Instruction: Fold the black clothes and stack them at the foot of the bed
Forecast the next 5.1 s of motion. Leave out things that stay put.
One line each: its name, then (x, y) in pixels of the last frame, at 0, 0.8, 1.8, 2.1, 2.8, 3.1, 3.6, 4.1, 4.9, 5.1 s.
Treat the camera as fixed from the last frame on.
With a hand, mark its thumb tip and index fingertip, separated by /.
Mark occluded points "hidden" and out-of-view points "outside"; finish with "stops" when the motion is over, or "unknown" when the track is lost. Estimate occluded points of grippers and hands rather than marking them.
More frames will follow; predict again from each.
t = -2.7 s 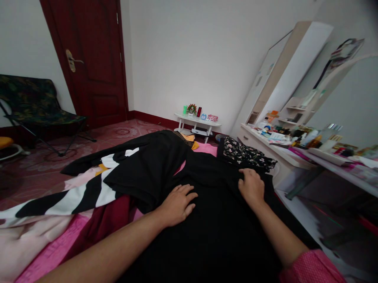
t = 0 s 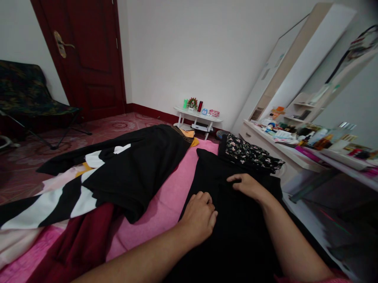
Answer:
black long-sleeved top: (233, 216) (224, 209) (228, 246) outside outside outside (245, 269) (231, 243) (237, 237) (240, 235)
left hand: (217, 212)/(214, 216) (211, 212)/(220, 206) (206, 210)/(218, 210) (199, 204)/(212, 205) outside outside outside (219, 187)/(217, 172) (219, 194)/(219, 182) (220, 194)/(220, 184)
right hand: (234, 185)/(227, 180) (222, 163)/(224, 163) (206, 182)/(207, 173) (216, 237)/(206, 220) (231, 251)/(222, 247) (230, 202)/(223, 184) (236, 197)/(228, 191) (239, 195)/(235, 186) (269, 192)/(267, 190) (298, 183)/(295, 177)

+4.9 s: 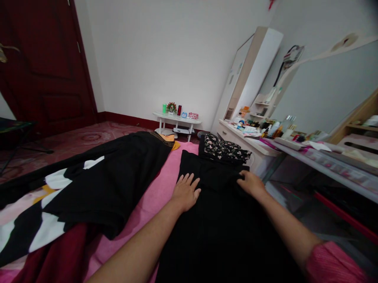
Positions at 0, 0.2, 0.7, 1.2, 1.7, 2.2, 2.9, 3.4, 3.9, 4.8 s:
black long-sleeved top: (219, 224) (220, 221) (221, 223) (223, 225) (215, 204) (216, 221) (218, 211) (218, 208) (222, 225) (222, 236)
left hand: (200, 189)/(200, 178) (201, 189)/(201, 180) (201, 190)/(203, 181) (202, 190)/(202, 182) (184, 171)/(189, 167) (185, 171)/(187, 168) (201, 187)/(207, 182) (201, 167)/(196, 160) (197, 177)/(192, 169) (191, 184)/(190, 176)
right hand: (240, 179)/(239, 177) (258, 167)/(257, 163) (238, 194)/(238, 189) unknown

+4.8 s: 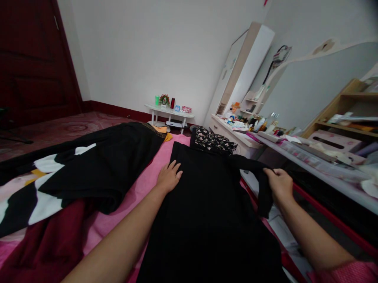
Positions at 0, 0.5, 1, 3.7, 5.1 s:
black long-sleeved top: (207, 212) (207, 219) (202, 217) (194, 209) (204, 259)
left hand: (182, 171)/(180, 164) (190, 179)/(194, 177) (187, 178)/(193, 171) (227, 251)/(234, 239) outside
right hand: (261, 171)/(267, 175) (230, 155)/(221, 135) (257, 236)/(252, 225) outside/(236, 267) outside

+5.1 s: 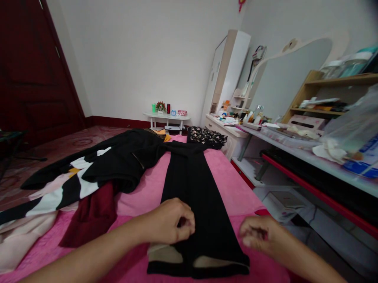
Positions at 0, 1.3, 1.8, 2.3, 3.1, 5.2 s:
black long-sleeved top: (195, 200) (190, 192) (193, 184) (187, 171) (187, 173) (188, 165)
left hand: (186, 231)/(192, 237) (193, 157)/(194, 148) (201, 169)/(201, 165) (199, 168)/(197, 167) (198, 167)/(196, 166) (198, 173)/(197, 166)

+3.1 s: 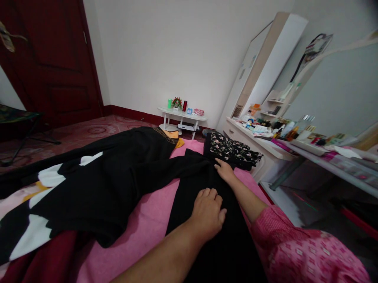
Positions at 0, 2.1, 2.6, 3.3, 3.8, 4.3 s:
black long-sleeved top: (204, 212) (210, 204) (203, 197) (204, 201) (207, 226) (211, 267)
left hand: (225, 210)/(221, 206) (225, 224)/(223, 207) (222, 222)/(222, 219) (221, 217)/(221, 195) (221, 218)/(218, 194) (193, 247)/(209, 234)

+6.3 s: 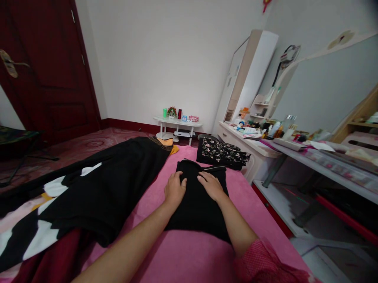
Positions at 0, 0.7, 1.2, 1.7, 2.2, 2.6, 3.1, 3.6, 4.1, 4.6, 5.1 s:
black long-sleeved top: (198, 203) (196, 204) (195, 203) (204, 205) (207, 204) (208, 199) (200, 203) (197, 201) (197, 203) (199, 202) (207, 179)
right hand: (200, 174)/(200, 170) (205, 177)/(202, 174) (206, 177)/(202, 174) (220, 179)/(221, 174) (215, 161)/(217, 161) unknown

